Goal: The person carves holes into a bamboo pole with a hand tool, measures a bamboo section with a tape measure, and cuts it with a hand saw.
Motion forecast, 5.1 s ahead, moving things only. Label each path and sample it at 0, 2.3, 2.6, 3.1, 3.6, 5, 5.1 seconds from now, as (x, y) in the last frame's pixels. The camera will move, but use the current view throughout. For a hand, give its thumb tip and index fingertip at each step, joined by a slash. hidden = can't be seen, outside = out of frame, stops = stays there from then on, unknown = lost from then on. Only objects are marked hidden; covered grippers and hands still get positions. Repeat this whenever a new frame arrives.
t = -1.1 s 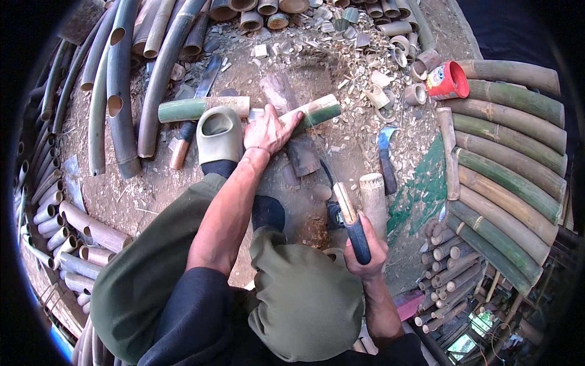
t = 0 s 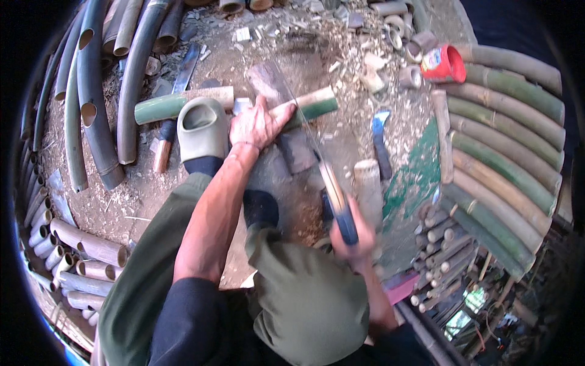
hand saw with wood and blue handle: (324, 169) (324, 130) (345, 128) (360, 192) (357, 178) (348, 157) (342, 111)
green bamboo section with peeled strip: (292, 111) (304, 105) (326, 109) (307, 111) (305, 107) (314, 114) (315, 109)
left hand: (297, 110)/(266, 110) (298, 98)/(276, 101) (354, 59)/(329, 45) (356, 103)/(349, 95) (357, 98)/(348, 93) (356, 106)/(348, 97) (359, 99)/(351, 90)
right hand: (339, 234)/(352, 206) (338, 199)/(355, 166) (356, 190)/(372, 155) (384, 267)/(396, 242) (381, 262)/(394, 237) (361, 222)/(376, 196) (349, 171)/(365, 139)

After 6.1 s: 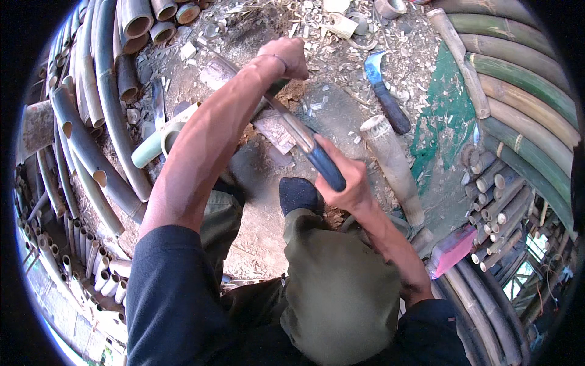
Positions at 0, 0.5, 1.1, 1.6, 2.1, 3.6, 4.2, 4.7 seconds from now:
hand saw with wood and blue handle: (279, 110) (292, 122) (317, 154) (290, 137) (289, 133) (435, 118) stops
green bamboo section with peeled strip: (258, 106) (256, 84) (232, 113) (226, 119) (226, 119) (226, 119) (240, 152) (227, 221)
wooden support log: (266, 122) (266, 122) (266, 122) (266, 122) (266, 122) (266, 122) (236, 124) (252, 191)
machete with black-wrapped handle: (159, 108) (159, 108) (159, 108) (159, 108) (159, 108) (159, 108) (159, 108) (161, 128)
left hand: (303, 75)/(297, 63) (291, 65)/(284, 55) (298, 81)/(285, 68) (290, 69)/(269, 65) (296, 66)/(271, 61) (178, 242)/(161, 219) (205, 199)/(194, 170) (160, 217)/(145, 212)
right hand: (324, 174)/(322, 135) (344, 190)/(343, 155) (383, 234)/(388, 198) (368, 209)/(367, 169) (363, 207)/(364, 168) (391, 207)/(406, 181) (251, 182)/(267, 147) (297, 243)/(309, 222)

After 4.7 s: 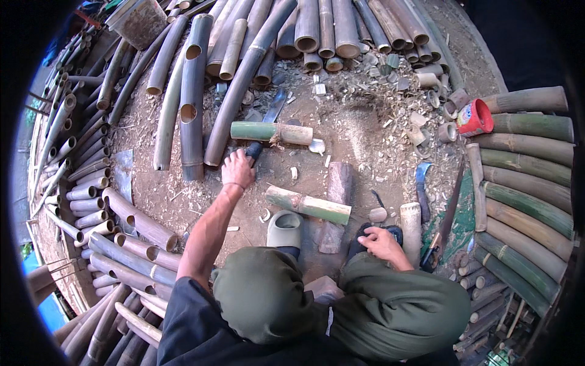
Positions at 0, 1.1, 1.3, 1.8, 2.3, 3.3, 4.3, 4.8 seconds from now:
green bamboo section with peeled strip: (308, 205) (316, 213) (297, 219) (303, 207) (307, 198) (309, 207) (310, 202) (311, 208)
machete with black-wrapped handle: (270, 117) (365, 164) (322, 161) (350, 193) (328, 186) (343, 198) (340, 180) (344, 169)
left hand: (250, 168)/(240, 154) (287, 228)/(290, 206) (273, 246)/(273, 221) (286, 221)/(284, 199) (296, 205)/(278, 190) (289, 222)/(287, 197) (287, 213)/(289, 194) (294, 225)/(288, 203)
right hand: (360, 239)/(366, 233) (379, 200)/(382, 192) (342, 188)/(346, 176) (365, 227)/(371, 214) (345, 212)/(351, 204) (352, 219)/(360, 216) (350, 206)/(356, 203) (351, 207)/(358, 199)

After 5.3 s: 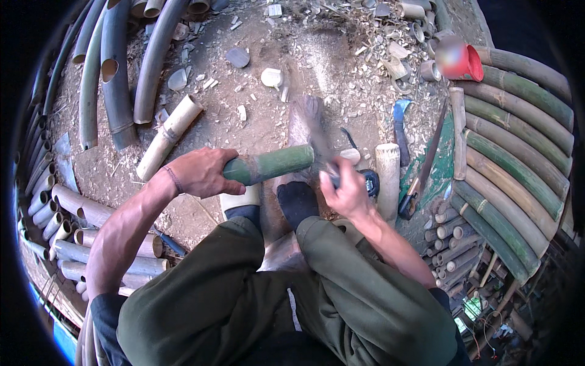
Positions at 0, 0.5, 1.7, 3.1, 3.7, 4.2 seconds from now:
green bamboo section with peeled strip: (263, 166) (257, 166) (261, 169) (263, 172) (264, 169) (252, 154)
machete with black-wrapped handle: (320, 142) (303, 139) (319, 153) (314, 148) (322, 159) (323, 131)
left hand: (245, 191)/(231, 167) (229, 192)/(229, 156) (237, 194)/(226, 168) (236, 203)/(225, 175) (231, 196)/(223, 170) (289, 170)/(300, 137)
right hand: (321, 173)/(332, 158) (317, 166)/(329, 162) (323, 179)/(333, 170) (329, 187)/(338, 180) (326, 181)/(337, 172) (332, 170)/(341, 167)

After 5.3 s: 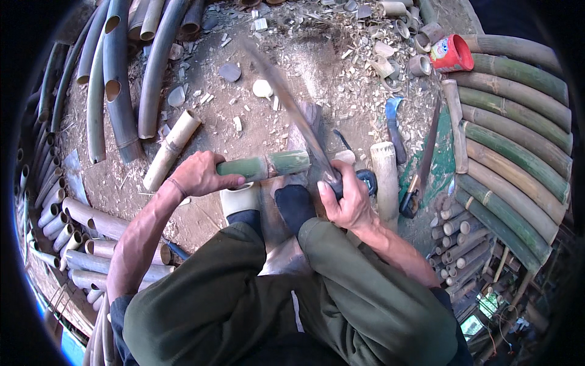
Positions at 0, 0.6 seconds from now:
machete with black-wrapped handle: (300, 121) (304, 146)

